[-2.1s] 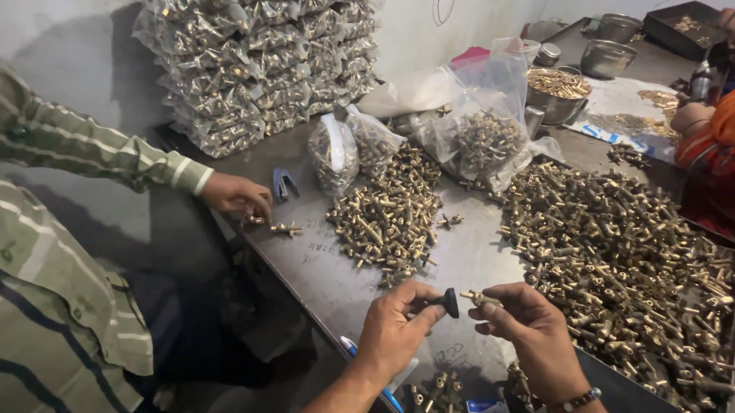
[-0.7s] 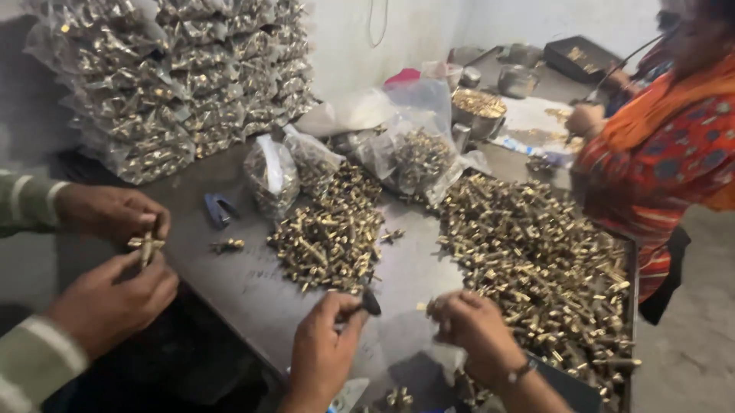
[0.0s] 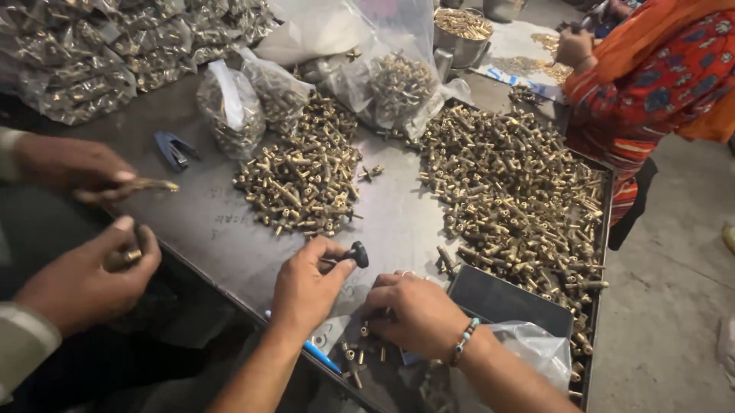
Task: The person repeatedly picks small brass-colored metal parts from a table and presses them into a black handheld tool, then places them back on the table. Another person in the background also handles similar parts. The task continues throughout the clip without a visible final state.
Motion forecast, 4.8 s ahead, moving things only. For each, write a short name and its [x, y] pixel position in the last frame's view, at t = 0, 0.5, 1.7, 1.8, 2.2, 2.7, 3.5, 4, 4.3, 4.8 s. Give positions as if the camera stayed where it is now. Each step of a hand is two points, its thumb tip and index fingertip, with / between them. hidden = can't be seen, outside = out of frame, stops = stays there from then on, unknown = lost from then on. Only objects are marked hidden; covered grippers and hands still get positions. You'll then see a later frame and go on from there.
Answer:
black handheld tool with round head: [357, 255] [355, 251] [380, 259] [384, 264] [346, 238] [359, 239] [380, 254] [376, 257] [380, 259] [337, 230]
small brass valve part: hidden [380, 300] [398, 261] [402, 266] hidden hidden hidden hidden hidden hidden
small brass valve part: hidden hidden hidden hidden hidden [387, 266] [400, 251] [391, 258] [395, 260] hidden
left hand: [352, 263]/[344, 254] [349, 260]/[342, 253] [365, 263]/[366, 247] [373, 277]/[371, 256] [343, 244]/[337, 240] [354, 246]/[343, 235] [370, 262]/[365, 250] [365, 262]/[361, 253] [370, 269]/[363, 254] [334, 241]/[327, 238]
right hand: [380, 328]/[370, 316] [380, 301]/[379, 288] [400, 255]/[398, 271] [406, 252]/[406, 270] [393, 274]/[388, 228] [386, 277]/[388, 272] [412, 241]/[404, 259] [400, 251]/[388, 259] [399, 247]/[396, 271] [377, 283]/[379, 258]

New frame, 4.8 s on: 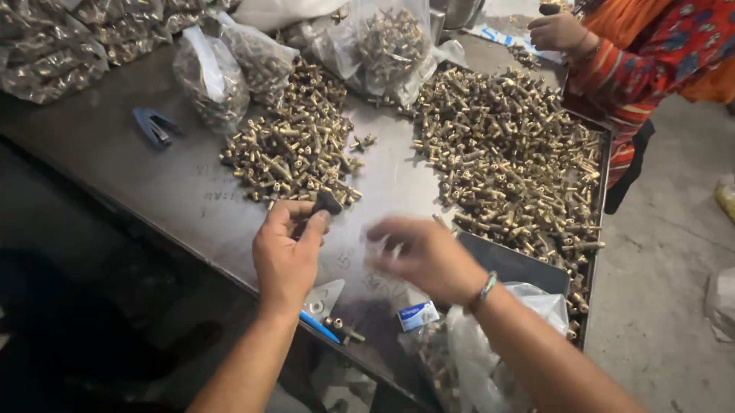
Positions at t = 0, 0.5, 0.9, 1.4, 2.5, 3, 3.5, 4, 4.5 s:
black handheld tool with round head: [327, 203] [334, 208] [354, 220] [361, 224] [344, 212] [373, 230] [352, 216] [311, 201] [348, 212]
black smartphone: [513, 268] [513, 268] [513, 268] [513, 268] [513, 268] [506, 256] [502, 251] [366, 306] [372, 324]
small brass valve part: [346, 332] [351, 309] [380, 229] [387, 224] [419, 208] hidden hidden hidden hidden
left hand: [325, 214]/[317, 212] [331, 217]/[325, 214] [344, 227]/[339, 221] [352, 236]/[350, 225] [343, 231]/[337, 220] [366, 237]/[357, 229] [349, 229]/[341, 222] [303, 205]/[297, 207] [343, 221]/[336, 217]
right hand: [371, 257]/[373, 231] [350, 319]/[344, 294] [392, 226]/[388, 228] [404, 220]/[398, 217] [418, 202]/[408, 198] [465, 271]/[474, 221] [491, 236]/[485, 214] [360, 279]/[356, 254] [431, 218]/[445, 206]

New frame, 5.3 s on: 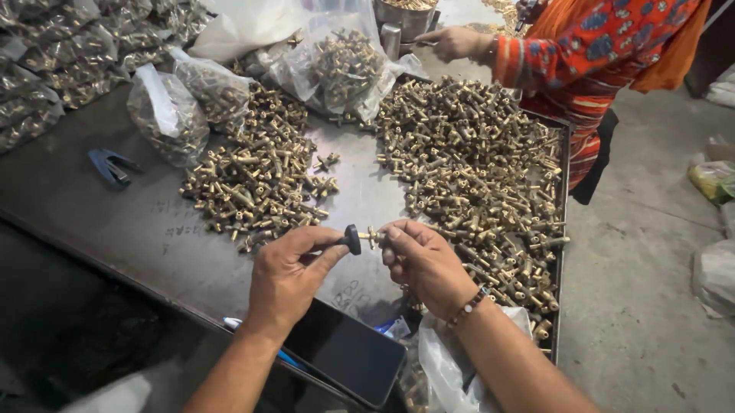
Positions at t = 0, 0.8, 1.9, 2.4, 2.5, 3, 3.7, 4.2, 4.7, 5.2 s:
black handheld tool with round head: [351, 240] [352, 246] [371, 256] [369, 268] [373, 260] [327, 244] [321, 254] [362, 257] [359, 258] [343, 273]
small brass valve part: hidden hidden [391, 260] [386, 268] [389, 262] [363, 187] hidden hidden hidden hidden
small brass valve part: hidden hidden hidden hidden hidden hidden [435, 259] [387, 256] [380, 258] [361, 273]
left hand: [342, 251]/[339, 237] [348, 264]/[346, 250] [362, 266]/[359, 250] [354, 260]/[357, 264] [361, 264]/[363, 258] [322, 253]/[315, 245] [311, 264]/[305, 251] [350, 265]/[349, 249] [346, 268]/[347, 251] [328, 275]/[333, 270]
right hand: [394, 231]/[386, 235] [394, 231]/[393, 249] [396, 264]/[396, 257] [390, 276]/[387, 262] [390, 271]/[389, 260] [397, 197]/[387, 170] [440, 269]/[431, 258] [395, 261]/[387, 250] [388, 264]/[378, 252] [369, 279]/[359, 265]

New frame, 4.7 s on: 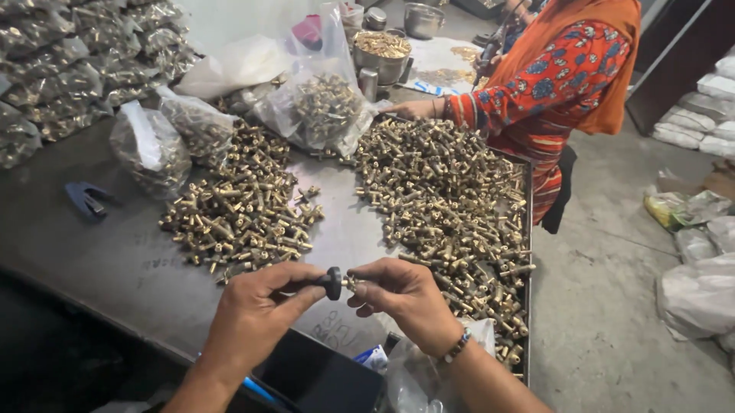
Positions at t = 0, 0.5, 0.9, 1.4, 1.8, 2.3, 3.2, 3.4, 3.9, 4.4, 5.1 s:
black handheld tool with round head: [333, 283] [319, 300] [317, 290] [274, 281] [280, 289] [283, 288] [320, 271] [321, 278] [314, 287] [309, 283] [294, 286]
small brass valve part: [354, 283] [335, 297] [336, 289] hidden hidden hidden hidden hidden hidden hidden hidden
small brass valve part: hidden hidden hidden hidden [356, 245] [355, 250] [343, 267] [350, 272] [347, 278] [339, 279] [332, 283]
left hand: [321, 294]/[322, 277] [304, 302]/[309, 297] [303, 299]/[306, 287] [264, 293]/[258, 283] [272, 300]/[266, 287] [275, 300]/[269, 287] [312, 282]/[309, 265] [310, 289]/[308, 267] [300, 299]/[301, 279] [297, 295]/[296, 286] [285, 295]/[276, 282]
right hand: [362, 289]/[352, 278] [343, 303]/[333, 290] [342, 291]/[339, 283] [331, 221]/[344, 176] [371, 252]/[367, 244] [364, 256]/[369, 244] [347, 266]/[339, 272] [345, 271]/[336, 277] [334, 274]/[328, 284] [327, 269]/[326, 292] [385, 265]/[364, 242]

